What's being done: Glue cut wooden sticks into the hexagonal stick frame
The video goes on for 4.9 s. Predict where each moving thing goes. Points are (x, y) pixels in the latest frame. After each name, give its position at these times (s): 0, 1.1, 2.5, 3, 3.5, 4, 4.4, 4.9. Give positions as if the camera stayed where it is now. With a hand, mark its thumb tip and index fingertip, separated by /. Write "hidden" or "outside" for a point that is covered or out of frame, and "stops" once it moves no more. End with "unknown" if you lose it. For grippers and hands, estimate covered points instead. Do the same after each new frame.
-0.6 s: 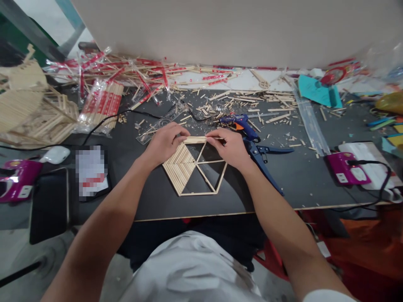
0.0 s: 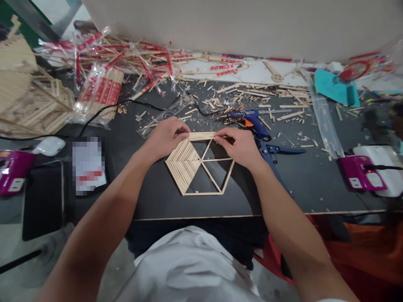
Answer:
left hand: (187, 135)/(188, 136) (189, 136)/(188, 134) (192, 138)/(188, 134) (192, 139)/(188, 135) (192, 140)/(188, 135) (201, 141)/(199, 141) (201, 138)/(201, 142) (196, 141)/(201, 143)

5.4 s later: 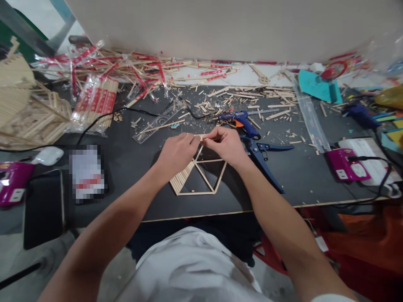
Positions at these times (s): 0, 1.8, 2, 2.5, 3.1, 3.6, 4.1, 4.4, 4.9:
thin wooden stick: (201, 138) (197, 133) (195, 133) (196, 132) (192, 121) (184, 117) (183, 123) stops
blue-handled cutting shears: (260, 153) (260, 153) (260, 153) (263, 161) (223, 146) (204, 140) (199, 140) stops
left hand: (189, 145)/(194, 144) (187, 136)/(188, 137) (186, 136)/(187, 138) (186, 136)/(188, 138) (180, 130)/(184, 129) (178, 124)/(179, 126) (181, 127)/(181, 129) stops
right hand: (204, 142)/(206, 142) (227, 239)/(248, 239) (253, 169)/(262, 179) (260, 174)/(268, 154) (223, 161)/(226, 165) (199, 151)/(209, 155) (197, 153)/(202, 155) stops

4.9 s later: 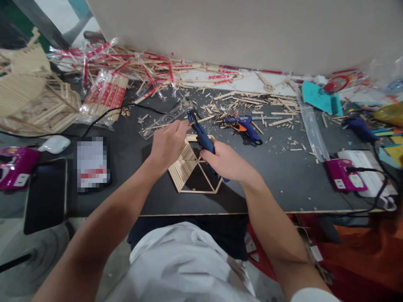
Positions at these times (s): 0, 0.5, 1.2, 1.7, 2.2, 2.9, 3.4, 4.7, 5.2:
blue-handled cutting shears: (205, 139) (203, 137) (200, 141) (209, 139) (257, 155) (266, 156) stops
blue hot glue gun with orange trigger: (244, 123) (244, 123) (244, 123) (244, 123) (244, 123) (244, 123) (249, 115) (217, 130) (217, 130)
left hand: (188, 126)/(187, 128) (186, 126)/(187, 129) (180, 133)/(182, 135) (175, 128)/(181, 129) (183, 128)/(183, 130) (184, 127)/(186, 128) (185, 130)/(187, 130) stops
right hand: (203, 152)/(205, 154) (198, 147)/(203, 158) (196, 149)/(203, 164) (204, 149)/(213, 164) (251, 162)/(267, 152) (241, 127)/(252, 125) (240, 123)/(249, 118) (213, 139)/(218, 134) (214, 140)/(218, 136)

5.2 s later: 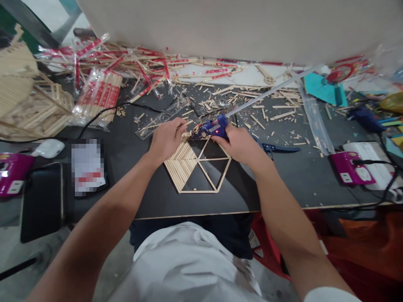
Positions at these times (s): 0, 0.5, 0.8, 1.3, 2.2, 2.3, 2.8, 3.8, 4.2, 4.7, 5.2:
thin wooden stick: (188, 122) (188, 122) (188, 122) (168, 108) (183, 116) (183, 116) (184, 118) stops
blue hot glue gun with orange trigger: (216, 127) (216, 126) (216, 127) (215, 126) (214, 125) (215, 124) (215, 126) (242, 120) (240, 123) (239, 125) (238, 126)
left hand: (184, 126)/(186, 128) (184, 126)/(186, 127) (184, 125)/(186, 128) (171, 108)/(173, 114) (182, 121)/(184, 126) stops
right hand: (213, 137)/(218, 132) (213, 136)/(217, 132) (212, 136)/(217, 133) (212, 135)/(220, 129) (215, 138)/(218, 129) (216, 138)/(218, 130) (218, 138)/(220, 129) (237, 133)/(239, 126) (239, 135)/(239, 129) stops

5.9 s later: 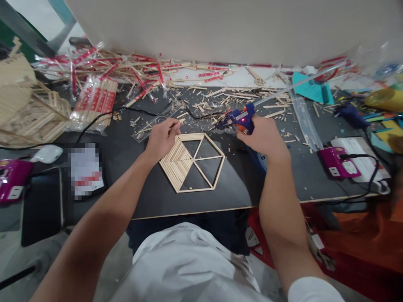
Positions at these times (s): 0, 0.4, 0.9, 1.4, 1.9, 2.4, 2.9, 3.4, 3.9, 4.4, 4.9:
thin wooden stick: (179, 122) (185, 125) (195, 135) (190, 138) stops
left hand: (178, 124)/(179, 129) (181, 129)/(181, 130) (190, 137)/(191, 137) (179, 129)/(180, 131) (186, 135)/(184, 137) (186, 136)/(183, 136) (186, 138)/(182, 136) (186, 139)/(182, 136) (181, 136)/(182, 135) (183, 140)/(181, 138) (180, 139)/(181, 138)
right hand: (237, 132)/(239, 129) (234, 121)/(243, 117) (198, 136)/(199, 138) (200, 137)/(201, 140) (200, 139)/(199, 141) (201, 139)/(200, 141) (201, 139)/(199, 141) (203, 137)/(202, 138) (199, 138)/(200, 138) (199, 139)/(200, 138) (202, 136)/(200, 136)

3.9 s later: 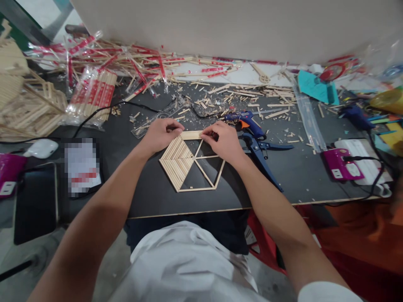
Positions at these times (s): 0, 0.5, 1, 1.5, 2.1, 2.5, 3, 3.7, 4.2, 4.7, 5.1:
left hand: (183, 133)/(183, 133) (184, 138)/(182, 136) (181, 136)/(182, 135) (185, 139)/(182, 135) (180, 140)/(182, 135) (180, 140)/(181, 135) (185, 137)/(181, 135) (182, 136)/(180, 134) (183, 138)/(181, 136) (176, 134)/(178, 131) (160, 121)/(163, 120)
right hand: (201, 136)/(202, 136) (200, 137)/(201, 136) (204, 134)/(202, 134) (199, 136)/(202, 136) (199, 137)/(202, 138) (199, 137)/(202, 138) (208, 136)/(203, 138) (201, 146)/(185, 142) (201, 146)/(185, 142) (210, 134)/(203, 135) (211, 132)/(219, 135)

